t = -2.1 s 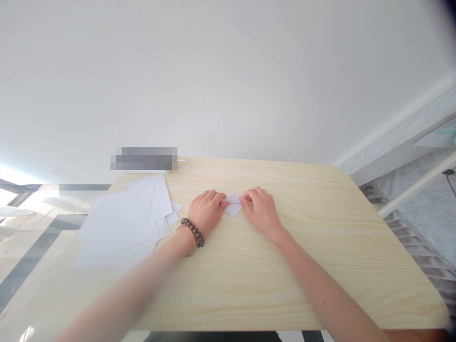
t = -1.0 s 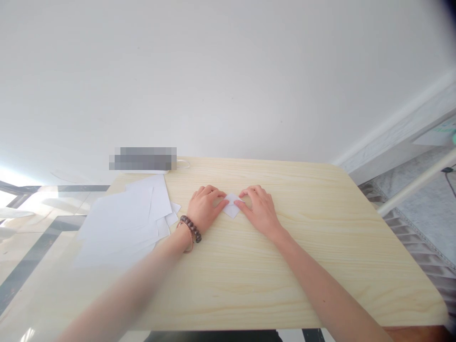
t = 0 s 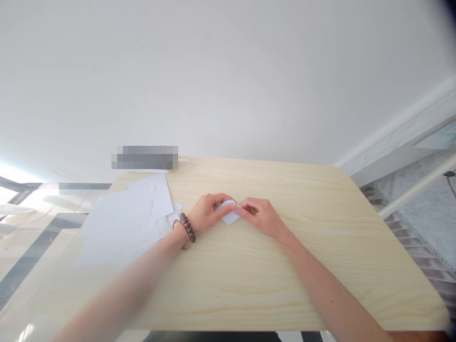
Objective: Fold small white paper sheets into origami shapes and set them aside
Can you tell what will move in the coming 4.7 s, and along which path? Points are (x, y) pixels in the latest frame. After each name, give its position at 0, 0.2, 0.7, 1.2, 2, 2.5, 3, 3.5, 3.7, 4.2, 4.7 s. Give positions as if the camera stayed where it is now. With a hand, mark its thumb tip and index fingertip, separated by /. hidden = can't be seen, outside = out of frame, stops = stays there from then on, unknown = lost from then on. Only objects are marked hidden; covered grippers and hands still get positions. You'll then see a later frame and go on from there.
small folded white paper: (229, 214) (228, 218) (227, 217) (231, 210) (234, 210) (231, 214) (229, 220) (230, 208) (231, 209) (232, 202) (230, 206)
left hand: (234, 205)/(236, 207) (233, 205)/(235, 211) (233, 204)/(235, 209) (233, 208)/(234, 209) (230, 208)/(233, 214) (231, 208)/(235, 211) (230, 206)/(231, 218) (231, 206)/(234, 206) (229, 204)/(232, 212) (227, 198)/(229, 201) (228, 197)/(226, 198)
right hand: (238, 211)/(241, 217) (237, 213)/(240, 220) (237, 213)/(240, 223) (240, 209)/(244, 219) (241, 208)/(248, 219) (240, 212)/(249, 221) (240, 210)/(248, 222) (242, 205)/(248, 217) (242, 205)/(248, 218) (244, 203)/(247, 213) (238, 211)/(238, 212)

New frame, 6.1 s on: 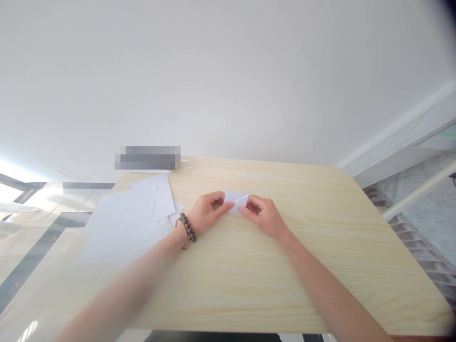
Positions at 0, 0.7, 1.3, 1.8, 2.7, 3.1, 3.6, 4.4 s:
right hand: (242, 210)/(243, 212) (245, 211)/(240, 207) (246, 202)/(243, 207) (242, 199)/(245, 204) (242, 204)/(239, 197) (241, 205)/(237, 205) (242, 206)/(235, 203) (244, 206)/(238, 205)

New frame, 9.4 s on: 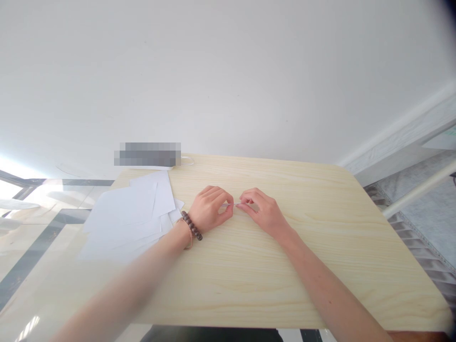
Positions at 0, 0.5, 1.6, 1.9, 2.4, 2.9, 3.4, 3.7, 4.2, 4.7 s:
left hand: (231, 205)/(232, 205) (231, 205)/(232, 206) (233, 204)/(234, 200) (233, 201)/(233, 203) (232, 199)/(235, 206) (234, 204)/(234, 205) (231, 194)/(232, 197) (230, 194)/(233, 190) (234, 204)/(236, 197) (234, 205)/(237, 197)
right hand: (241, 207)/(242, 206) (242, 206)/(245, 207) (246, 203)/(247, 203) (246, 201)/(247, 202) (248, 200)/(250, 201) (245, 202)/(246, 204) (248, 200)/(249, 200) (246, 207)/(244, 206) (239, 211)/(239, 204) (243, 204)/(240, 203)

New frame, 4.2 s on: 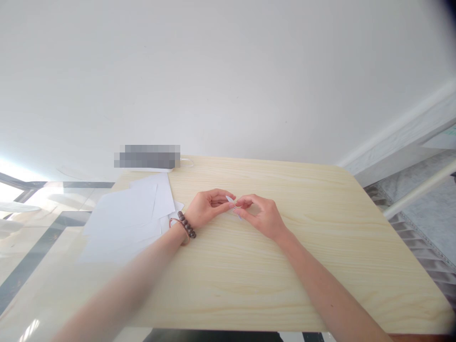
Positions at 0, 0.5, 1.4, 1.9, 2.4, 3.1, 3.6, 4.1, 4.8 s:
left hand: (234, 206)/(236, 198) (233, 206)/(236, 198) (231, 199)/(226, 203) (233, 198)/(241, 196) (235, 198)/(238, 195) (234, 197)/(236, 197) (234, 195)/(234, 196) (237, 203)/(237, 203) (235, 198)/(238, 198)
right hand: (239, 212)/(238, 205) (242, 205)/(240, 205) (243, 200)/(244, 202) (246, 200)/(241, 199) (247, 201)/(240, 197) (243, 200)/(241, 201) (245, 197)/(243, 200) (244, 199)/(242, 200) (242, 202)/(239, 200)

